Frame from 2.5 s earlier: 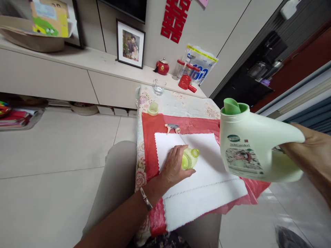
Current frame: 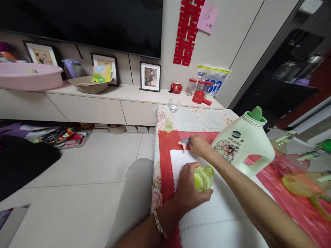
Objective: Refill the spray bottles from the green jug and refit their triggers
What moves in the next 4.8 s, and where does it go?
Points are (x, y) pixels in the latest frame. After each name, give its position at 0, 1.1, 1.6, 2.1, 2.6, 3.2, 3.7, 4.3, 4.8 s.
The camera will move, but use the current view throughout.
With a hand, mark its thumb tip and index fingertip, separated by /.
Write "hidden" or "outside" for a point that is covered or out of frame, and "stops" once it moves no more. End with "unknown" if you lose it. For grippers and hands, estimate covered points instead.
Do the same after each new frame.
yellow-green spray bottle: (203, 179) (207, 182) (208, 183) (208, 183) (207, 183) (207, 183) (206, 184) (208, 189) (206, 187)
grey and pink spray trigger: (186, 143) (278, 158) (232, 171) (230, 166) (225, 168) (226, 171) (225, 172) (221, 173) (215, 170)
left hand: (208, 191)/(200, 166) (214, 201)/(207, 169) (218, 205)/(207, 168) (215, 200)/(209, 168) (216, 199)/(209, 169) (214, 198)/(209, 170) (214, 199)/(210, 169) (217, 197)/(220, 173) (211, 194)/(210, 171)
right hand: (188, 143)/(190, 139) (255, 158)/(254, 146) (223, 175)/(224, 163) (221, 172)/(224, 163) (218, 178)/(219, 165) (217, 180)/(218, 167) (215, 179)/(217, 170) (212, 178)/(214, 170) (213, 178)/(214, 172)

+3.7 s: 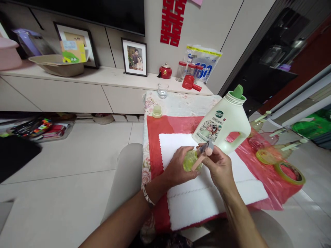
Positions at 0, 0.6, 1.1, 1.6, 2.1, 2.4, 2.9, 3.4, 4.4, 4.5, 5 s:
grey and pink spray trigger: (207, 148) (204, 149) (198, 148) (198, 146) (200, 145) (195, 145) (196, 144) (195, 144) (198, 142) stops
left hand: (198, 172)/(195, 148) (200, 170)/(203, 149) (195, 169)/(195, 149) (197, 167)/(195, 147) (197, 168)/(196, 148) (195, 167)/(196, 147) (196, 167)/(194, 145) (201, 157)/(197, 147) (200, 153)/(202, 150) stops
right hand: (198, 154)/(200, 147) (196, 154)/(198, 148) (196, 154)/(198, 149) (195, 153)/(197, 149) (200, 155)/(197, 146) (194, 152)/(199, 149) (197, 153)/(199, 148) (196, 156)/(200, 149) (190, 158)/(197, 147) stops

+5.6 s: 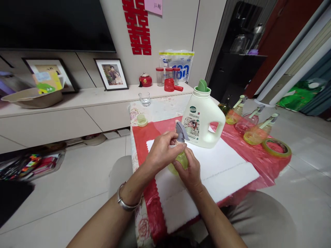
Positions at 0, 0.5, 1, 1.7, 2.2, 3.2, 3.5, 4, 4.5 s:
grey and pink spray trigger: (181, 132) (181, 133) (181, 138) (179, 141) (179, 141) (180, 141) (180, 141) (183, 141) (183, 140)
left hand: (183, 145)/(181, 140) (183, 145)/(180, 144) (184, 149)/(183, 150) (183, 150)/(183, 151) (183, 152)/(184, 152) (181, 150)/(185, 149) (181, 150)/(185, 149) (179, 151)/(177, 148) (182, 160)/(177, 148)
right hand: (173, 159)/(180, 145) (173, 159)/(180, 145) (173, 159)/(177, 147) (173, 160)/(179, 145) (187, 154)/(180, 146) (182, 151)/(179, 146) stops

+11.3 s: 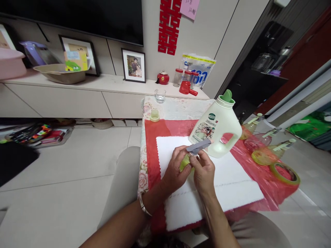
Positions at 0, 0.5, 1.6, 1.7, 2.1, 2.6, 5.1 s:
yellow-green spray bottle: (185, 163) (185, 162) (186, 164) (188, 163) (188, 161) (193, 166) hidden
grey and pink spray trigger: (199, 146) (199, 146) (200, 147) (201, 147) (203, 145) (209, 142) hidden
left hand: (191, 163)/(193, 149) (190, 163)/(193, 149) (191, 167)/(192, 148) (192, 169)/(188, 145) (192, 172)/(183, 148) (197, 177)/(191, 150) (193, 180)/(202, 171)
right hand: (191, 156)/(191, 150) (190, 156)/(190, 152) (191, 157)/(191, 152) (190, 159)/(189, 152) (187, 165)/(192, 148) (197, 177)/(198, 149) unknown

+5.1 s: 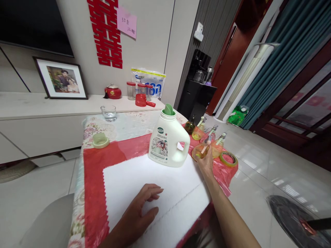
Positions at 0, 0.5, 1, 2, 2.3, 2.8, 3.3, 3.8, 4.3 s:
left hand: (154, 209)/(163, 192) (154, 208)/(163, 193) (154, 207)/(164, 195) (156, 215)/(167, 205) stops

